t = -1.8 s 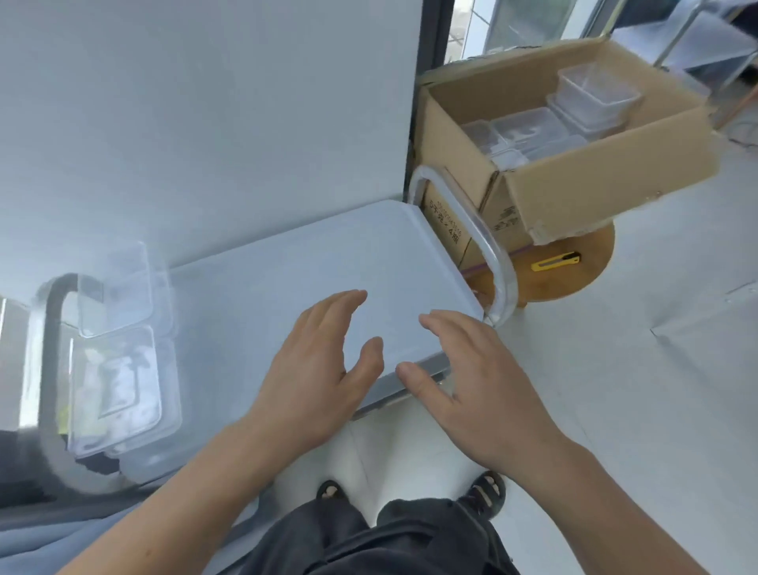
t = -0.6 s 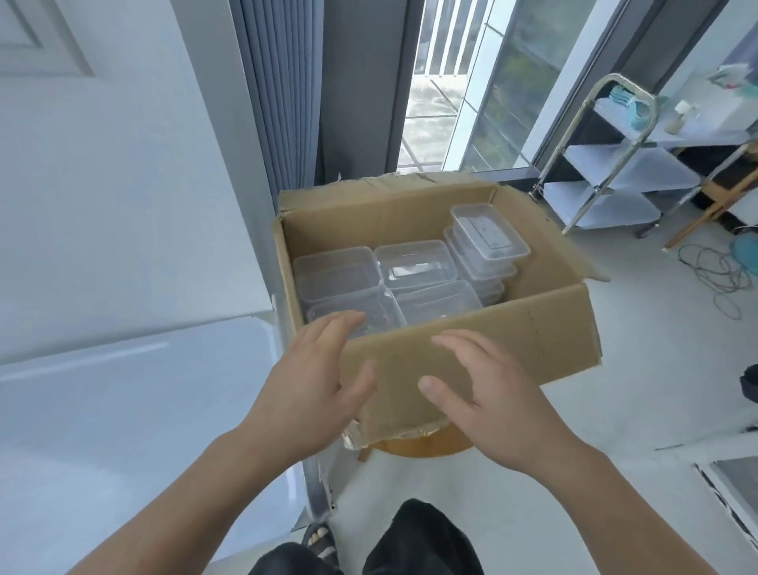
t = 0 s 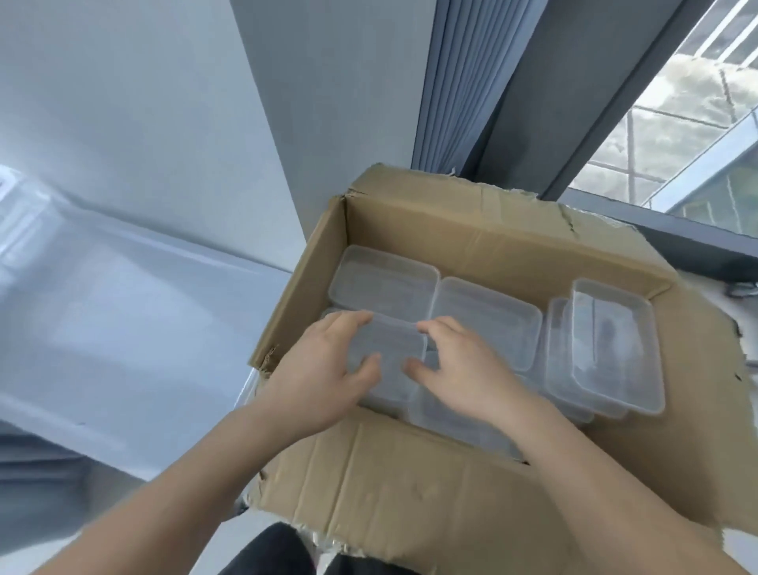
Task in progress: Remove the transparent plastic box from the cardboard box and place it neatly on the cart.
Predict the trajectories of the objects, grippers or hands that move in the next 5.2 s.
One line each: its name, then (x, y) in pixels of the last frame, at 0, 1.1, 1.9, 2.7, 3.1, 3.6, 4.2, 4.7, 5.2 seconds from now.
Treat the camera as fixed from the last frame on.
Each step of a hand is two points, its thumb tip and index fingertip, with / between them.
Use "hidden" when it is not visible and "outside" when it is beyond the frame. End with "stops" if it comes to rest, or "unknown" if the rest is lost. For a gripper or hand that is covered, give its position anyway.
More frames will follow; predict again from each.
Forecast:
clear plastic lidded box: (381, 356) (383, 314) (340, 280) (333, 282) (286, 299) (38, 500) outside outside outside
clear plastic lidded box: (384, 283) (384, 283) (384, 283) (398, 289) (414, 286) (219, 467) outside outside outside
left hand: (377, 349)/(370, 304) (351, 315)/(334, 279) (323, 279)/(310, 262) (320, 282)/(300, 265) (275, 307)/(267, 285) outside outside outside outside
right hand: (398, 357)/(412, 318) (409, 330)/(411, 312) (409, 273)/(407, 267) (380, 323)/(404, 293) (406, 310)/(434, 275) (220, 526)/(263, 378) outside outside outside

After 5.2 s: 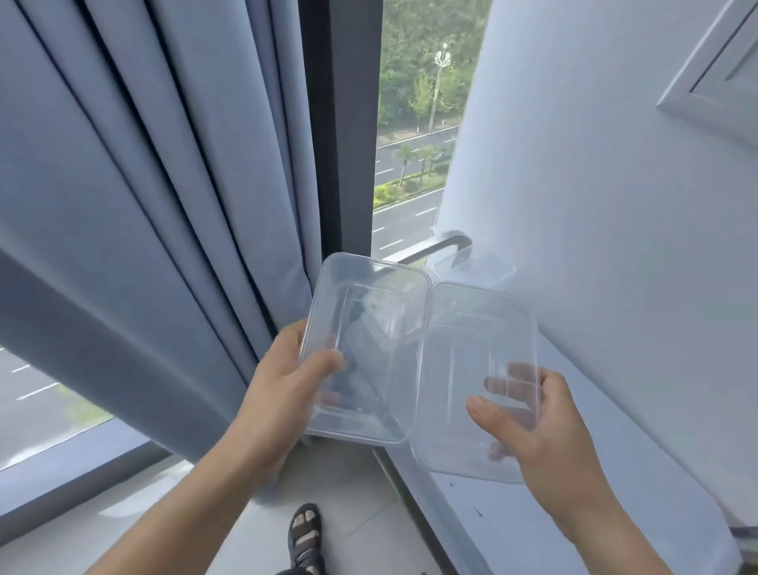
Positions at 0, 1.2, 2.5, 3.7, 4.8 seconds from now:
clear plastic lidded box: (364, 349) (426, 234) (432, 241) (408, 281) (417, 283)
clear plastic lidded box: (476, 381) (495, 256) (481, 253) stops
left hand: (344, 360)/(342, 337) (412, 233)/(407, 231) (416, 237)/(411, 239) (395, 273)/(390, 261) (427, 284)/(428, 267)
right hand: (481, 405)/(504, 364) (488, 253)/(513, 272) (458, 244)/(461, 264) (431, 288)/(436, 306) (456, 293)/(479, 301)

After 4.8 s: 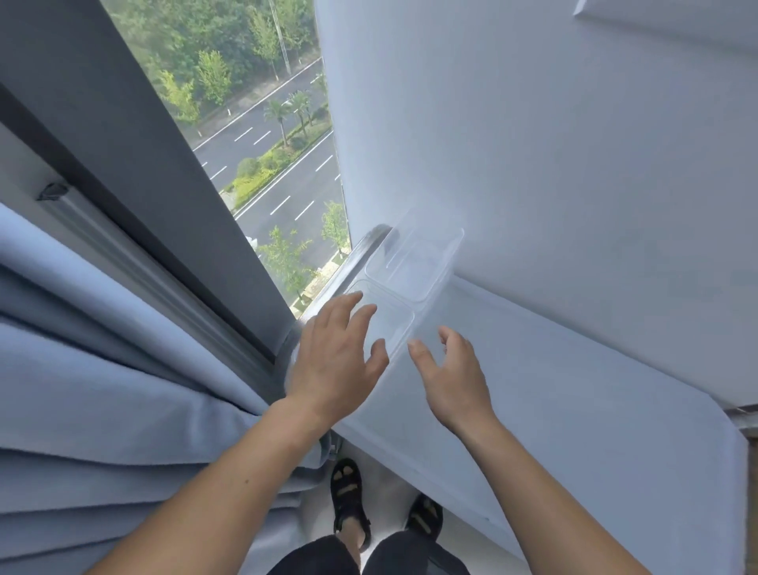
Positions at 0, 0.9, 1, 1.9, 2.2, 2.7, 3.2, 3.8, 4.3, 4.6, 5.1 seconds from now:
left hand: (377, 341)/(367, 312) outside/(637, 546) outside unknown
right hand: (415, 336)/(441, 322) outside outside unknown

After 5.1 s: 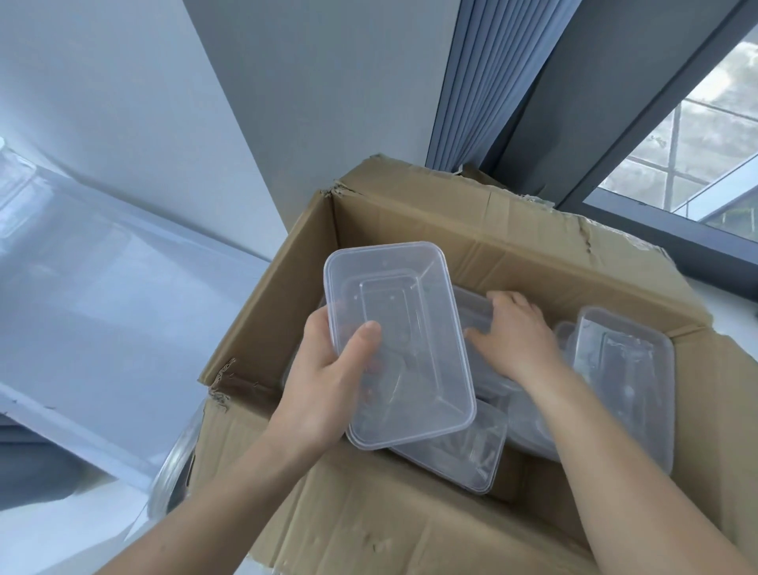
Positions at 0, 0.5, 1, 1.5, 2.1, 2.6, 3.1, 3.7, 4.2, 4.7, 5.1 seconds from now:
clear plastic lidded box: (399, 345) (384, 327) (321, 349) outside outside outside outside outside outside outside outside
clear plastic lidded box: (486, 338) (476, 353) (454, 362) (245, 503) outside outside outside outside outside (25, 212) (33, 210)
left hand: (377, 315)/(385, 307) (363, 307)/(376, 286) (283, 332)/(275, 322) outside outside outside outside outside outside outside outside
right hand: (468, 326)/(490, 295) (440, 375)/(476, 329) (440, 361)/(479, 315) (213, 534)/(277, 398) outside outside outside outside outside (37, 220)/(47, 231) (49, 219)/(49, 228)

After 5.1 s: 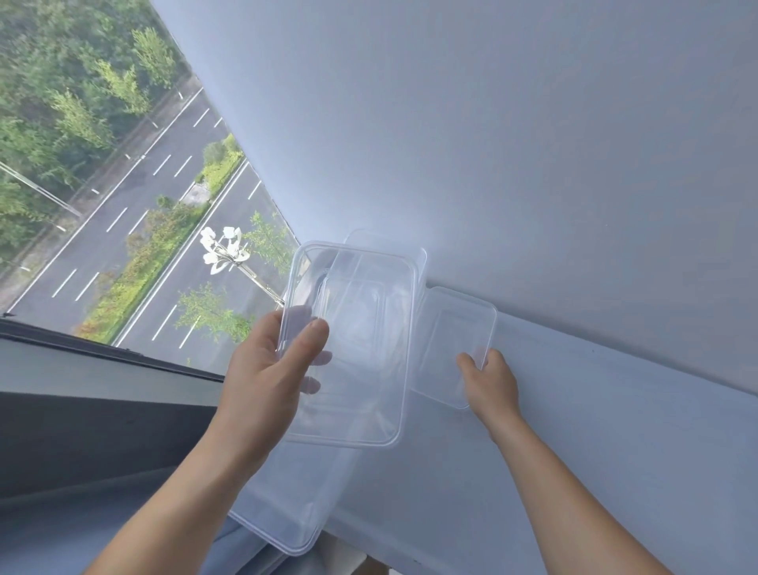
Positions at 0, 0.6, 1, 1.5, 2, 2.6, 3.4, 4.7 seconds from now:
clear plastic lidded box: (347, 344) (474, 366) (495, 361) (454, 345) stops
left hand: (324, 323)/(322, 313) (465, 333)/(447, 327) (476, 396)/(434, 362) (432, 395)/(433, 398) (428, 394)/(420, 394) (492, 478)/(458, 429) outside unknown
right hand: (462, 355)/(470, 367) (534, 337)/(508, 321) (511, 342)/(516, 345) (466, 329)/(481, 352) (467, 333)/(486, 354) (553, 434)/(561, 393) unknown

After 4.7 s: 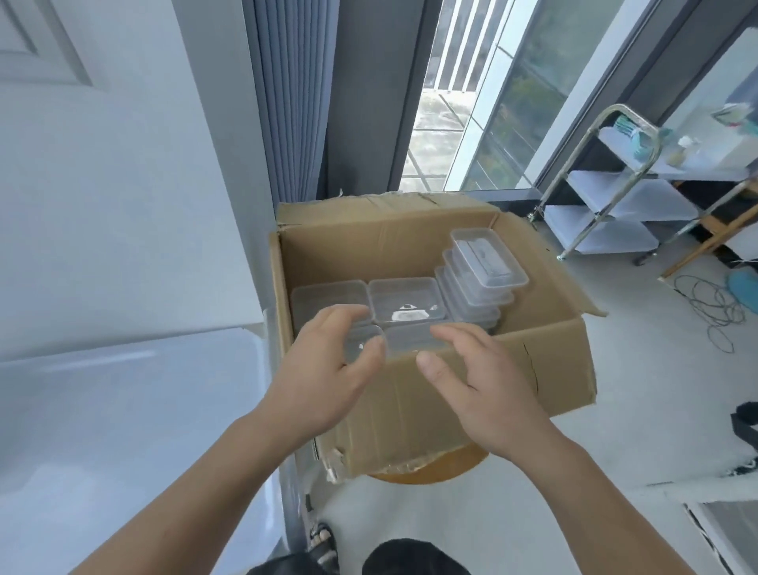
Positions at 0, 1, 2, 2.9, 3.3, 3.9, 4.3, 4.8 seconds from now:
clear plastic lidded box: (355, 344) (355, 344) (358, 313) (331, 277) (336, 286) (343, 270) (326, 337) outside
clear plastic lidded box: (330, 301) (330, 301) (330, 301) (345, 301) (349, 303) (362, 283) (386, 280) (263, 537)
left hand: (380, 335)/(372, 303) (367, 308)/(341, 299) (341, 297)/(309, 293) (315, 267)/(303, 267) (319, 276)/(306, 274) (319, 269)/(337, 245) (311, 356)/(311, 324) outside
right hand: (426, 353)/(425, 321) (368, 324)/(361, 305) (376, 312)/(377, 311) (351, 309)/(347, 284) (349, 310)/(355, 301) (376, 294)/(372, 264) (407, 298)/(398, 262) outside/(253, 491)

